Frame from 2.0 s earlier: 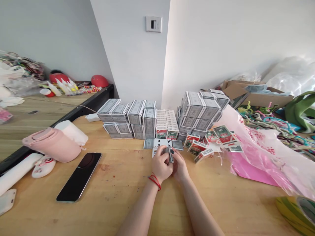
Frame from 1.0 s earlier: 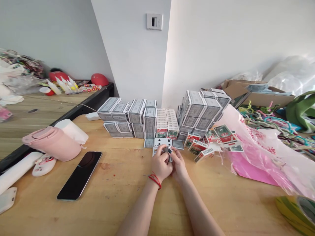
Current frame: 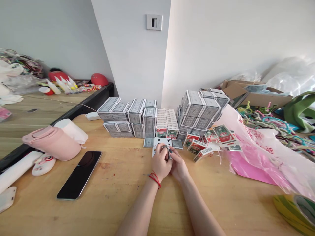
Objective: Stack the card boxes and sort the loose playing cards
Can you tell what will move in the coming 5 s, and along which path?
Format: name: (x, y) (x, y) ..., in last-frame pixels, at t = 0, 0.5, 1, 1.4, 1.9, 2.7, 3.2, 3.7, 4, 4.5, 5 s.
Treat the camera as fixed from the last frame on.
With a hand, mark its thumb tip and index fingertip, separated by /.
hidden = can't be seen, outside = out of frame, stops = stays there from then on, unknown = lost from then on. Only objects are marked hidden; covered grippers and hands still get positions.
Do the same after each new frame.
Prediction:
folded grey-backed playing card: (167, 152) (168, 150) (173, 150) (171, 151) (169, 148) stops
left hand: (168, 157)/(169, 159) (169, 157)/(171, 152) (164, 149)/(167, 150) (165, 149)/(167, 147) (169, 157)/(168, 144) (168, 155)/(167, 142) (166, 155)/(168, 142) (163, 157)/(170, 144) (163, 158)/(171, 144) (164, 155)/(168, 142) (164, 154)/(168, 142)
right hand: (171, 152)/(170, 148) (169, 152)/(172, 146) (170, 153)/(178, 144) (168, 155)/(174, 143) (174, 150)/(175, 143) (174, 150)/(173, 141) (173, 148)/(170, 147) (171, 149)/(167, 148) (171, 149)/(167, 148) (168, 153)/(169, 146) (172, 151)/(169, 146)

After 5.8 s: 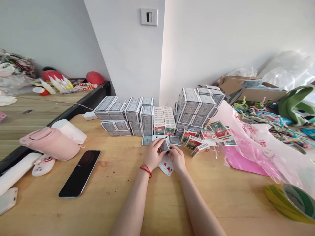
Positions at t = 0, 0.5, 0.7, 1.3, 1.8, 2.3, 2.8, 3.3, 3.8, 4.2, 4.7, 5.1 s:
folded grey-backed playing card: (165, 145) (164, 145) (165, 145) (165, 145) (164, 148) (161, 147) (163, 148) (163, 149) (166, 144) (151, 138) (146, 139) (147, 139)
folded grey-backed playing card: (167, 145) (166, 145) (167, 145) (167, 145) (166, 147) (164, 148) (165, 149) (166, 150) (171, 150) (173, 148) (180, 144) (175, 141)
left hand: (164, 151)/(166, 139) (162, 152)/(165, 140) (162, 152)/(165, 139) (162, 151)/(166, 140) (163, 153)/(168, 141) (163, 145)/(161, 145) (164, 144)/(163, 147) (164, 146)/(164, 151) (167, 148)/(166, 155) (147, 140)/(149, 149) (143, 142)/(141, 146) (142, 140)/(141, 146)
right hand: (170, 149)/(168, 144) (169, 149)/(166, 144) (166, 150)/(166, 143) (167, 150)/(167, 143) (167, 148)/(166, 146) (165, 150)/(164, 150) (167, 147)/(165, 153) (169, 148)/(168, 156) (174, 146)/(174, 155) (176, 145)/(171, 149) (182, 145)/(178, 148) (179, 145)/(176, 150)

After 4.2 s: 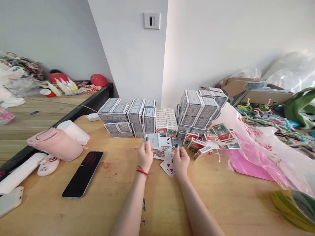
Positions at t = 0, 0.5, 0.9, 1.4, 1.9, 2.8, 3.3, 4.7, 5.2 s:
folded grey-backed playing card: (175, 150) (183, 146) (177, 143) stops
four of hearts card: (169, 167) (169, 167) (169, 167) (169, 167) (173, 168) (178, 157) (166, 153) (177, 141) (154, 138)
six of hearts card: (170, 157) (170, 157) (170, 157) (170, 157) (170, 164) (172, 157) (164, 155) stops
left hand: (149, 141)/(151, 151) (145, 143)/(143, 148) (144, 142)/(143, 148) (161, 157)/(157, 147) (160, 157)/(158, 150) (154, 145)/(154, 153) (157, 148)/(155, 150) (165, 154)/(165, 151) (148, 141)/(148, 146)
right hand: (178, 147)/(173, 151) (185, 147)/(180, 150) (181, 147)/(178, 152) (176, 147)/(175, 153) (175, 148)/(174, 151) (176, 154)/(179, 151) (172, 148)/(173, 149) (180, 145)/(178, 145) (174, 149)/(168, 145)

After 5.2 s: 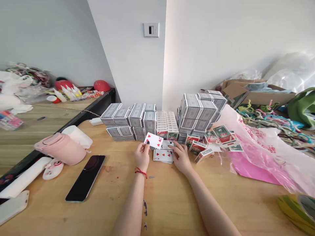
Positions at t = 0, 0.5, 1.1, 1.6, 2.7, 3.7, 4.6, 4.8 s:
four of hearts card: (154, 141) (151, 140) (154, 141) (164, 152) (167, 155) (169, 150) stops
spades playing card: (166, 144) (166, 144) (174, 141) (164, 146) (167, 152) (168, 150) stops
left hand: (149, 144)/(149, 149) (146, 143)/(146, 149) (149, 145)/(149, 150) (156, 146)/(158, 151) (166, 153)/(165, 152) (162, 150)/(161, 155) stops
right hand: (175, 152)/(169, 148) (174, 152)/(168, 147) (182, 147)/(179, 144) (175, 151)/(172, 151) (173, 152)/(171, 149) (172, 152)/(175, 151) (173, 152)/(172, 151) (173, 152)/(172, 150)

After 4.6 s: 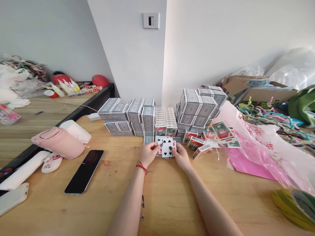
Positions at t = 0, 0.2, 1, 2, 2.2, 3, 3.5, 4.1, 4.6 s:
left hand: (161, 146)/(159, 151) (162, 146)/(160, 151) (161, 146)/(161, 147) (167, 149)/(167, 151) (168, 148)/(168, 150) (168, 147)/(167, 152) (165, 146)/(163, 154) stops

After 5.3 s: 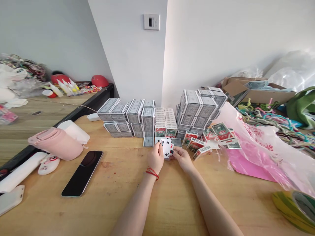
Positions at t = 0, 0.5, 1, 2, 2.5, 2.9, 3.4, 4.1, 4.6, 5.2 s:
spades playing card: (166, 147) (170, 146) (173, 148) (171, 147) (173, 149) (171, 146) (167, 146) (166, 147) (169, 150) (169, 149)
left hand: (161, 146)/(162, 143) (168, 150)/(169, 143) (173, 153)/(175, 144) (168, 150)/(168, 151) (172, 153)/(173, 149) (169, 152)/(169, 151) (165, 151)/(166, 151) (162, 146)/(164, 152) (164, 147)/(164, 155) (165, 147)/(166, 155)
right hand: (171, 151)/(167, 149) (172, 150)/(169, 147) (172, 151)/(170, 149) (174, 148)/(172, 144) (175, 148)/(174, 145) (175, 147)/(172, 147) (172, 151)/(170, 149) (174, 149)/(171, 157) stops

